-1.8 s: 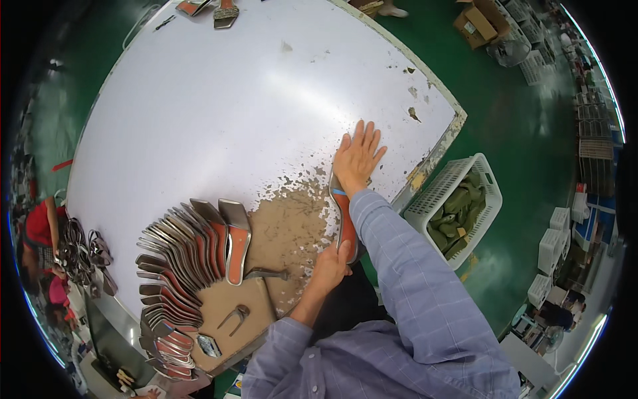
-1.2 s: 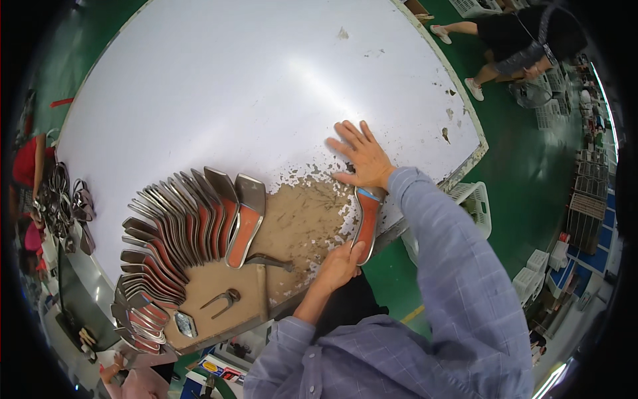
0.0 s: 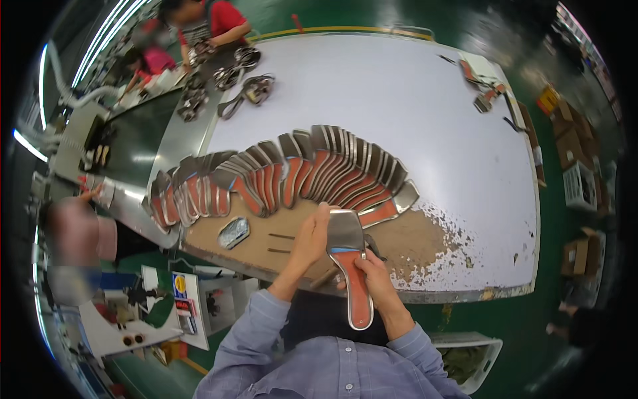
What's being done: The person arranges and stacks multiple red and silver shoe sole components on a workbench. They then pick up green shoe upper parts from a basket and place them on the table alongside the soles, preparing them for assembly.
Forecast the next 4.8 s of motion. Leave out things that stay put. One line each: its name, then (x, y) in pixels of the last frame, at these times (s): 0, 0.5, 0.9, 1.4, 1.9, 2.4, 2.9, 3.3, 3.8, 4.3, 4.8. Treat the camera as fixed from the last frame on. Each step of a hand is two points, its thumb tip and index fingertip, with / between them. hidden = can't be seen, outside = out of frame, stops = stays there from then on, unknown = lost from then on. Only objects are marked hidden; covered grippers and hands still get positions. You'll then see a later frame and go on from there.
red and silver insole with blue stripe: (351, 264) (322, 275) (338, 260) (360, 253) (377, 252) (435, 249) stops
red and silver insole: (387, 208) (387, 208) (387, 208) (387, 208) (387, 208) (387, 206) (393, 232) (368, 261) (383, 246) (388, 247) (389, 247)
left hand: (324, 206)/(337, 213) (286, 213)/(291, 241) (299, 202)/(319, 222) (335, 194)/(352, 211) (360, 200)/(370, 210) (381, 223)/(382, 218) (377, 186)/(379, 188) (362, 192)/(348, 223) (336, 176)/(373, 197) (352, 186)/(384, 200) (376, 196)/(388, 202)
right hand: (360, 257)/(349, 250) (320, 270)/(318, 262) (341, 258)/(337, 249) (364, 253)/(360, 240) (380, 251)/(380, 240) (441, 244)/(455, 236) (396, 236)/(387, 233) (371, 269)/(364, 263) (389, 256)/(376, 254) stops

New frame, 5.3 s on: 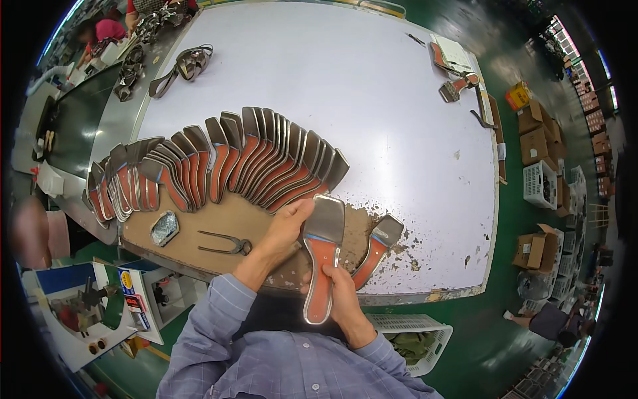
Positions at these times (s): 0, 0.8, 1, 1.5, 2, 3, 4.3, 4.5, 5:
red and silver insole with blue stripe: (377, 249) (377, 249) (377, 248) (333, 184) (308, 184) stops
red and silver insole: (322, 254) (331, 201) (323, 195) (324, 175) hidden hidden hidden hidden hidden
white plastic basket: (411, 342) (411, 342) (411, 342) (411, 342) (411, 342) (411, 342) (360, 338) (348, 340) (343, 347)
left hand: (309, 200)/(323, 204) (319, 228)/(312, 204) (311, 217)/(308, 201) (283, 235)/(279, 219) (221, 271)/(224, 260) (302, 296)/(319, 281) (314, 307)/(344, 294) (322, 311)/(346, 297) (181, 299)/(184, 300)
right hand: (324, 267)/(312, 261) (335, 224)/(337, 225) (377, 247)/(396, 243) (340, 177)/(348, 174) (364, 298)/(358, 296) (332, 351)/(330, 350) (317, 322)/(325, 322) (288, 328)/(300, 329) (268, 345)/(272, 345)

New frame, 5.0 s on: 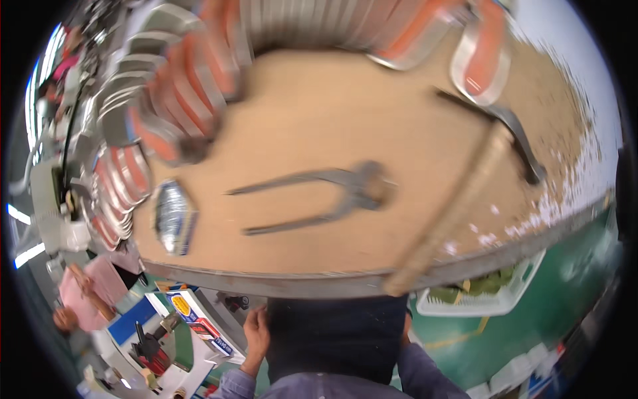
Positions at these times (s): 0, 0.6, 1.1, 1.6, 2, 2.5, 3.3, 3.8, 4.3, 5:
red and silver insole: hidden hidden hidden hidden hidden hidden hidden hidden (115, 136) (110, 295)
white plastic basket: (478, 284) (472, 277) (465, 268) (475, 302) (457, 320) stops
green shoe last: hidden hidden hidden (437, 288) (437, 288) (431, 286) (443, 283) (427, 306) (389, 291) (330, 362)
left hand: (262, 310)/(266, 308) (305, 325)/(309, 325) (286, 312)/(289, 309) (255, 287)/(256, 280) (248, 296)/(246, 289) (253, 294)/(251, 288) (268, 298)/(260, 293) (151, 136)/(123, 137) (141, 129)/(114, 131) (132, 313)/(115, 291)
right hand: (389, 312)/(392, 310) (389, 247)/(393, 246) (404, 272)/(403, 270) (430, 261)/(419, 258) (431, 249)/(437, 251) (447, 278)/(439, 282) (462, 272)/(452, 258) (446, 305)/(419, 274) (405, 282)/(389, 261) (358, 347)/(366, 296)

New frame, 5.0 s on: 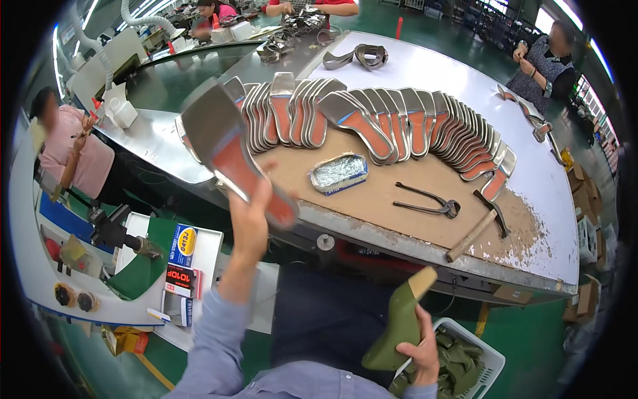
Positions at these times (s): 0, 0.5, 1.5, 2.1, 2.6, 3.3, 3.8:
red and silver insole: (235, 155) (215, 294) (261, 256) (271, 217) (294, 235) (281, 234) (276, 228)
wooden-handled hammer: (478, 227) (478, 227) (478, 227) (478, 227) (478, 227) (472, 261) (466, 254)
green shoe last: (399, 324) (246, 315) (266, 300) (277, 239) (285, 252) (275, 248) (271, 246)
left hand: (262, 179)/(257, 157) (219, 301)/(248, 288) (221, 263)/(263, 247) (216, 219)/(217, 200) (327, 173)/(327, 168) (324, 176)/(328, 168) (318, 234)/(320, 231)
right hand: (395, 347)/(414, 303) (332, 268)/(344, 258) (312, 305)/(311, 266) (313, 252)/(309, 214) (316, 254)/(327, 218) (476, 278)/(478, 262) (451, 289)/(467, 265)

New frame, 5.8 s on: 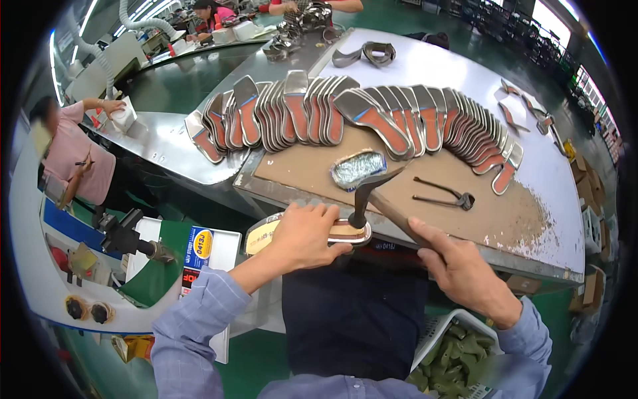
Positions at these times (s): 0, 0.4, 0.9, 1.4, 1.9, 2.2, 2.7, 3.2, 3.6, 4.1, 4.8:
red and silver insole with blue stripe: (374, 120) (374, 120) (374, 120) (368, 109) (388, 110) (353, 103) (287, 103) (360, 223) (459, 311) (356, 268) (376, 258)
insole with yellow underside: hidden hidden hidden hidden (391, 76) (439, 89) (517, 122) stops
wooden-handled hammer: (391, 211) (404, 209) (498, 218) (501, 239) stops
metal pincers: (448, 196) (448, 196) (511, 204) (523, 218) stops
green shoe last: (304, 249) (305, 248) (204, 83) (168, 127) (205, 103) hidden hidden hidden hidden hidden hidden
green shoe last: hidden hidden hidden hidden hidden hidden (472, 346) (433, 363) (428, 344) (320, 310) (333, 306)
green shoe last: hidden hidden hidden hidden hidden hidden (442, 344) (442, 344) (442, 344) (426, 343) (533, 257)
left hand: (346, 246)/(331, 219) (348, 246)/(332, 219) (204, 91)/(202, 86) (165, 141)/(153, 151) (363, 106)/(354, 94) (347, 101)/(357, 107) (309, 88)/(312, 80) (381, 257)/(392, 254) (462, 338)/(444, 307) (352, 286)/(368, 294) (356, 277)/(384, 283)
right hand: (428, 260)/(423, 223) (425, 260)/(424, 227) (493, 232)/(500, 213) (399, 147)/(407, 133) (400, 128)/(400, 126) (370, 161)/(373, 130) (493, 343)/(493, 345) (439, 360)/(433, 358) (431, 372)/(439, 356) (422, 354)/(415, 355) (522, 321)/(521, 312)

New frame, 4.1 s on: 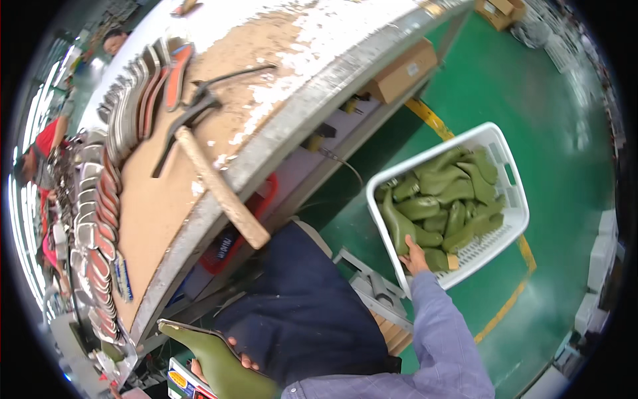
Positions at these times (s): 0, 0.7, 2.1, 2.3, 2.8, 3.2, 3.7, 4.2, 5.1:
red and silver insole with blue stripe: (194, 329) (186, 314) (190, 330) (192, 327) (187, 300) (177, 318) (174, 315) (156, 319) (156, 314)
green shoe last: (224, 367) (225, 358) (204, 355) (204, 353) (197, 333) (180, 334) (173, 324) (160, 333) (169, 336)
green shoe last: (398, 224) (320, 67) (232, 38) stops
green shoe last: (405, 189) hidden (413, 188) (415, 193) (414, 58) outside stops
green shoe last: hidden hidden hidden hidden hidden (409, 186) (401, 201) (443, 166) outside
green shoe last: hidden hidden hidden hidden hidden hidden (457, 179) (457, 179) (441, 196)
left hand: (192, 356)/(220, 336) (186, 349)/(208, 326) (178, 357)/(206, 334) (181, 355)/(209, 330) (180, 337)/(210, 312) (182, 343)/(210, 318) (175, 337)/(202, 311) (176, 342)/(196, 315) (167, 348)/(191, 318)
right hand: (408, 236)/(406, 239) (429, 158)/(417, 138) (408, 189)/(411, 197) (418, 195)/(417, 197) (480, 102)/(407, 75) (463, 140)/(462, 144) (388, 202)/(413, 205) (452, 177)/(444, 159) (437, 197)/(434, 200)

